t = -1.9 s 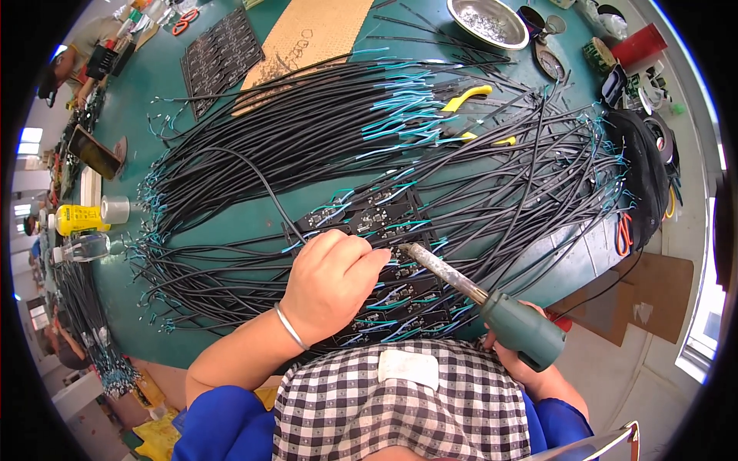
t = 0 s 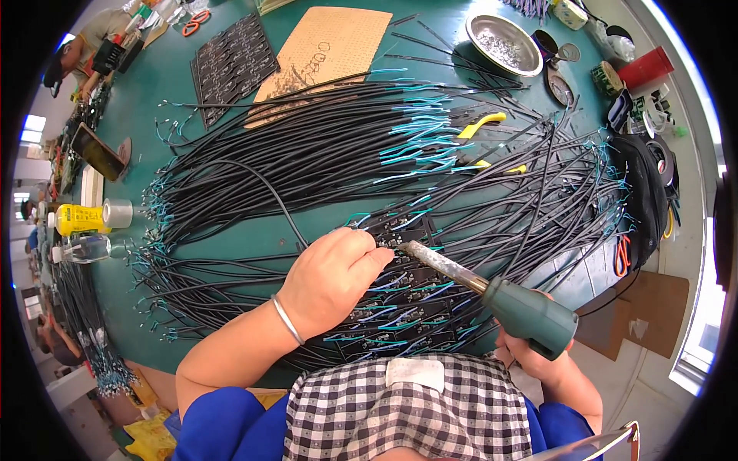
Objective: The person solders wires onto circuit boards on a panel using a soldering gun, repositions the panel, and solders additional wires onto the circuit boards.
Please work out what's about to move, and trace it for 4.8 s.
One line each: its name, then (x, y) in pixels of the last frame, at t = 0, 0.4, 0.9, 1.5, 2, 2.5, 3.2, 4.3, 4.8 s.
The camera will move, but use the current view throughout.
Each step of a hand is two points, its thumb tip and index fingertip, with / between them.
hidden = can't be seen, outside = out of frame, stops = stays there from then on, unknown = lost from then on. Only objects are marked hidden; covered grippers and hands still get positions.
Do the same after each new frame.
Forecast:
green soldering gun: (519, 311) (519, 309) (550, 298) (515, 299) (516, 300) (512, 298) (525, 296) (560, 225) (571, 240)
single black cable with blue leads: (248, 168) (248, 167) (247, 169) (243, 166) (243, 166) (244, 166) (245, 165) (181, 174) (130, 181)
left hand: (367, 266)/(386, 254) (367, 265)/(386, 253) (378, 263)/(387, 256) (370, 251)/(384, 242) (367, 250)/(384, 242) unknown
right hand: (498, 340)/(499, 312) (503, 338)/(500, 309) (531, 328)/(518, 289) (493, 328)/(492, 302) (491, 328)/(490, 303) (491, 328)/(489, 302) (500, 323)/(499, 294) (547, 243)/(536, 204) (558, 265)/(547, 217)

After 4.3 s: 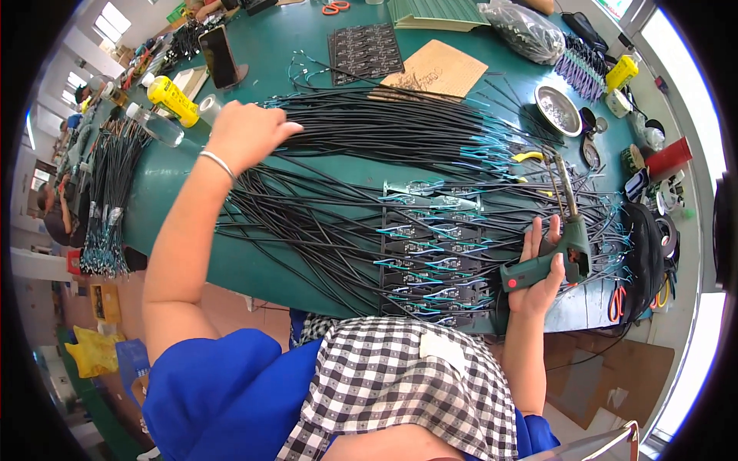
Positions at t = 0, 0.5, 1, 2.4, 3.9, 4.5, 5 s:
green soldering gun: (573, 244) (581, 254) (582, 253) (580, 254) (569, 252) (581, 265) (584, 270)
black circuit board panel: (364, 52) (364, 52) (364, 52) (356, 56) (455, 243) stops
single black cable with blue leads: (286, 113) (245, 91) (326, 115) (326, 115) hidden hidden hidden
left hand: (300, 131)/(274, 134) (232, 118)/(197, 121) (231, 91)/(212, 102) (327, 39)/(332, 30) (421, 220)/(446, 174) (450, 97)/(453, 95) (404, 121)/(404, 115)
right hand: (563, 255)/(557, 228) (570, 268)/(564, 238) (572, 268)/(565, 239) (569, 270)/(567, 242) (560, 260)/(556, 230) (573, 275)/(570, 249) (574, 280)/(573, 252)

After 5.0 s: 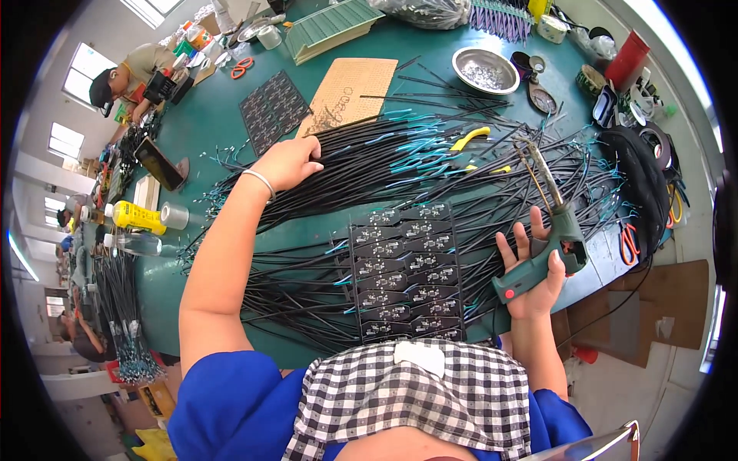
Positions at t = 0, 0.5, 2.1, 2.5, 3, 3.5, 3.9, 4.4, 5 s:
green soldering gun: (565, 234) (565, 233) (565, 229) (565, 227) (568, 224) (569, 223) (555, 267) (522, 238) (512, 241)
bunch of black cables with blue leads: hidden (330, 147) (325, 155) (323, 153) (237, 183) (124, 242) (293, 304) (313, 311) (322, 324)
left hand: (314, 162)/(312, 155) (372, 128)/(368, 120) (354, 151)/(362, 135) (363, 141)/(367, 122) unknown
right hand: (557, 252)/(546, 217) (557, 254)/(546, 223) (556, 248)/(545, 220) (556, 247)/(544, 219) (562, 243)/(548, 217) (563, 235)/(549, 217) (538, 292)/(529, 242) (510, 253)/(491, 230) (492, 266)/(478, 230)

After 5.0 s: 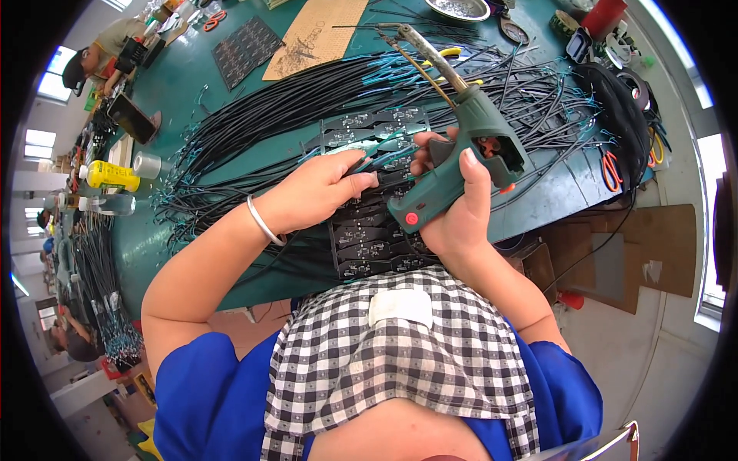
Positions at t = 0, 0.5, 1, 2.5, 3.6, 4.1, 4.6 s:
green soldering gun: (484, 129) (481, 131) (480, 136) (520, 163) (482, 143) (508, 124) (482, 123)
black circuit board panel: (371, 213) (371, 213) (371, 213) (371, 213) (371, 213) (371, 213) (373, 187)
bunch of black cables with blue leads: (288, 236) (283, 242) (299, 254) (290, 223) (140, 236) (137, 193) (137, 168)
left hand: (370, 181)/(369, 187) (365, 160)/(363, 172) (401, 187)/(394, 166) (404, 176)/(399, 176) (97, 168)/(112, 156) unknown
right hand: (467, 151)/(447, 126) (477, 155)/(446, 133) (468, 161)/(440, 135) (503, 201)/(482, 124) (490, 162)/(457, 139) (501, 141)/(482, 112) (474, 143)/(451, 119)

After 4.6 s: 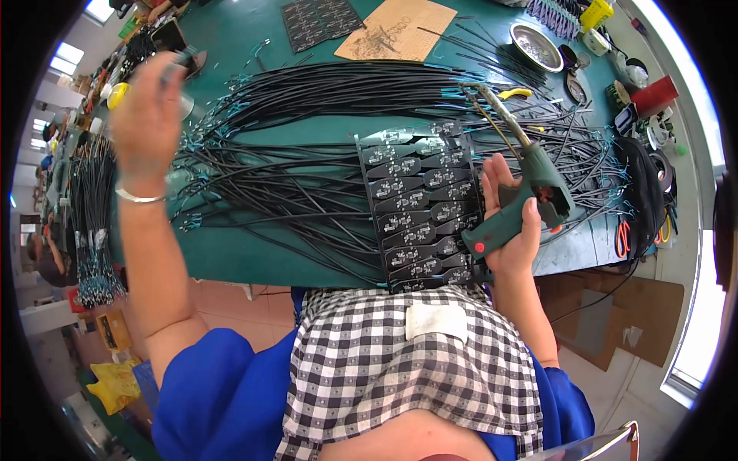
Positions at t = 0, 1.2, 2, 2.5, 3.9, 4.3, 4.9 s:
green soldering gun: (542, 179) (555, 236) (519, 254) (515, 251) (517, 272) (513, 276) (554, 267)
black circuit board panel: (420, 207) (434, 212) stops
bunch of black cables with blue leads: (167, 115) (260, 165) (260, 169) (259, 171) (258, 177) (254, 177) (249, 178)
left hand: (189, 72)/(186, 58) (370, 181)/(391, 162) (370, 198)/(391, 169) (370, 197)/(391, 170) (382, 199)/(393, 186) unknown
right hand: (532, 196)/(512, 164) (538, 261)/(539, 219) (490, 283)/(488, 261) (496, 272)/(494, 242) (489, 299)/(489, 276) (492, 298)/(498, 264) (518, 289)/(524, 254)

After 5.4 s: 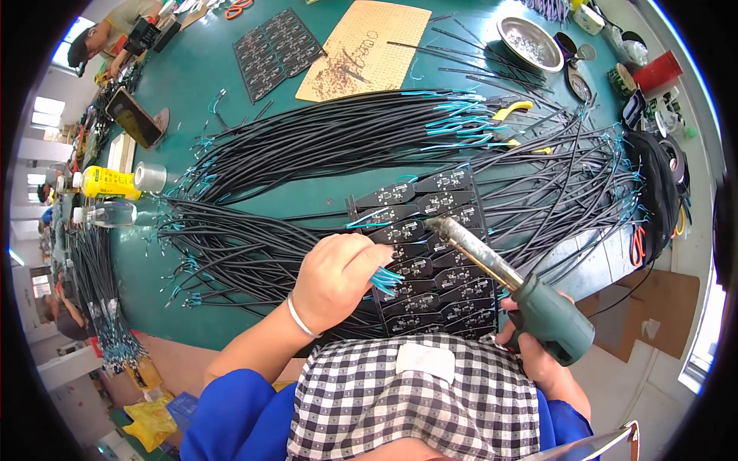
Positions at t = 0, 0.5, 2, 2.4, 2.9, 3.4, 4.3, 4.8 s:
green soldering gun: (547, 312) (525, 321) (534, 324) (521, 328) (514, 331) (542, 337) (526, 343) (519, 347)
bunch of black cables with blue leads: (263, 251) (264, 250) (263, 247) (266, 243) (266, 244) (258, 247) (269, 269) (272, 272)
left hand: (379, 267)/(398, 243) (374, 272)/(389, 252) (377, 266)/(383, 255) (380, 273)/(384, 264) (381, 273)/(385, 265) (377, 272)/(387, 257) (382, 300)/(395, 285) (385, 305)/(396, 291)
right hand: (514, 335)/(512, 306) (493, 345)/(498, 318) (496, 345)/(500, 324) (493, 347)/(495, 323) (495, 347)/(495, 329) (510, 348)/(508, 336) (495, 360)/(499, 335) (492, 362)/(494, 341)

